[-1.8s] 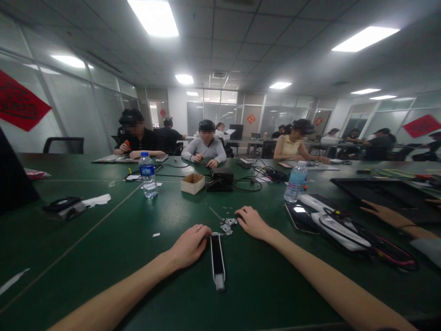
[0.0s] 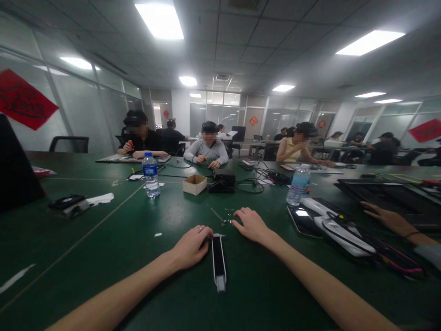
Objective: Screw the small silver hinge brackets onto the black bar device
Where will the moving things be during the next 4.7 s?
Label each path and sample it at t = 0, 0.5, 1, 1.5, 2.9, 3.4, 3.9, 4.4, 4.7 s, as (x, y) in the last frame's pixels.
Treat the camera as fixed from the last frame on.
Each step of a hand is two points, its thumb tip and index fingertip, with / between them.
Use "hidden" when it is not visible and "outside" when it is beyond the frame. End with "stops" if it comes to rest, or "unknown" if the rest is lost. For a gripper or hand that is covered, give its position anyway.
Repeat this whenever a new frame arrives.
left hand: (206, 243)/(213, 240) (206, 243)/(213, 240) (205, 245)/(213, 240) (206, 244)/(213, 239) (206, 245)/(213, 239) (206, 245)/(213, 239) (209, 241)/(213, 237) (214, 243)/(217, 242) (215, 245)/(216, 243)
right hand: (233, 221)/(234, 219) (231, 223)/(232, 223) (229, 225)/(226, 227) (234, 226)/(228, 227) (234, 226)/(228, 227) (234, 224)/(229, 225) (228, 232)/(223, 234) (222, 243)/(215, 244) (221, 244)/(216, 246)

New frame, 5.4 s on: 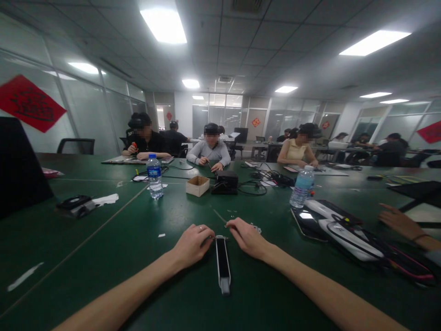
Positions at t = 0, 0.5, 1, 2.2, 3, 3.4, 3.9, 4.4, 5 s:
right hand: (232, 230)/(226, 227) (230, 235)/(225, 231) (231, 238)/(226, 234) (232, 242)/(228, 238) (229, 239)/(226, 235) (236, 228)/(231, 224) (234, 230)/(233, 230) (234, 232)/(235, 234) (233, 236)/(235, 238)

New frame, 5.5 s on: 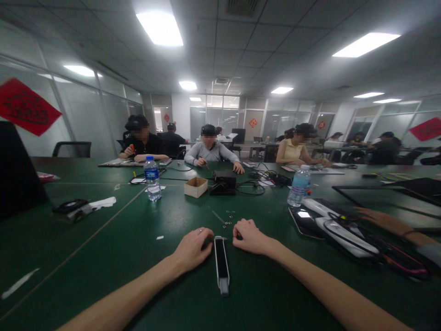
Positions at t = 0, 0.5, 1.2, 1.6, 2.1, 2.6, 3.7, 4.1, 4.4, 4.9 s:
right hand: (235, 240)/(237, 240) (234, 238)/(229, 236) (229, 243)/(228, 238) (232, 243)/(228, 238) (230, 242)/(227, 238) (228, 244)/(225, 237) (233, 232)/(229, 225) (237, 226)/(230, 219) (237, 227)/(232, 223) (237, 229)/(238, 230)

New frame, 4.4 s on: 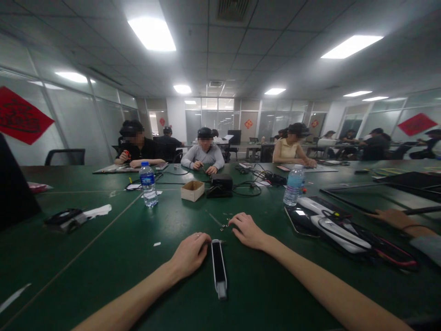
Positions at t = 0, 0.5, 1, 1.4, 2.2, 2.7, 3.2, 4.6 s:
right hand: (234, 230)/(228, 226) (234, 232)/(234, 233) (237, 234)/(239, 235) (237, 240)/(238, 241) (227, 245)/(223, 243) (226, 245)/(222, 240) (225, 245)/(221, 242) (233, 233)/(231, 235)

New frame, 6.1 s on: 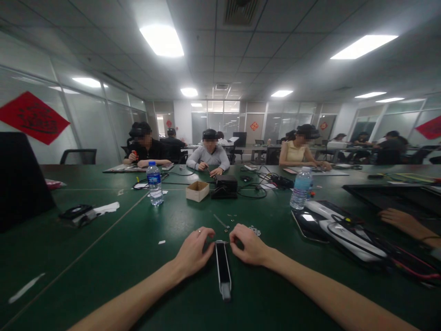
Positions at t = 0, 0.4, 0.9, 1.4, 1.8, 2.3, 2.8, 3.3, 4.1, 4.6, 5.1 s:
left hand: (212, 244)/(215, 239) (218, 253)/(222, 253) (218, 253)/(222, 254) (207, 247)/(211, 245) (208, 247)/(212, 245) (209, 247)/(215, 242) (208, 249)/(214, 242) (209, 248)/(215, 243) (214, 249)/(218, 244) (220, 256)/(223, 257) (210, 244)/(212, 244)
right hand: (233, 245)/(233, 247) (226, 251)/(225, 252) (224, 251)/(224, 250) (231, 237)/(230, 241) (231, 240)/(231, 245) (235, 232)/(230, 230) (232, 231)/(233, 220) (233, 233)/(232, 232) (227, 244)/(226, 244) (224, 253)/(226, 250) (230, 239)/(229, 240)

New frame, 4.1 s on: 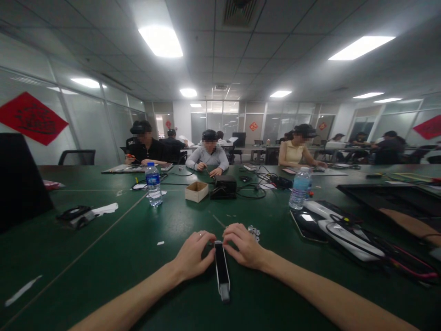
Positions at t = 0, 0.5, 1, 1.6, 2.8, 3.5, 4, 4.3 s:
left hand: (213, 250)/(217, 245) (219, 257)/(222, 258) (209, 244)/(211, 245) (208, 247)/(211, 246) (209, 249)/(214, 243) stops
right hand: (226, 245)/(225, 245) (223, 253)/(225, 251) (229, 239)/(228, 240) (229, 243)/(230, 246) (241, 227)/(238, 228) (250, 221)/(246, 222) (239, 233)/(237, 232) (239, 229)/(238, 232)

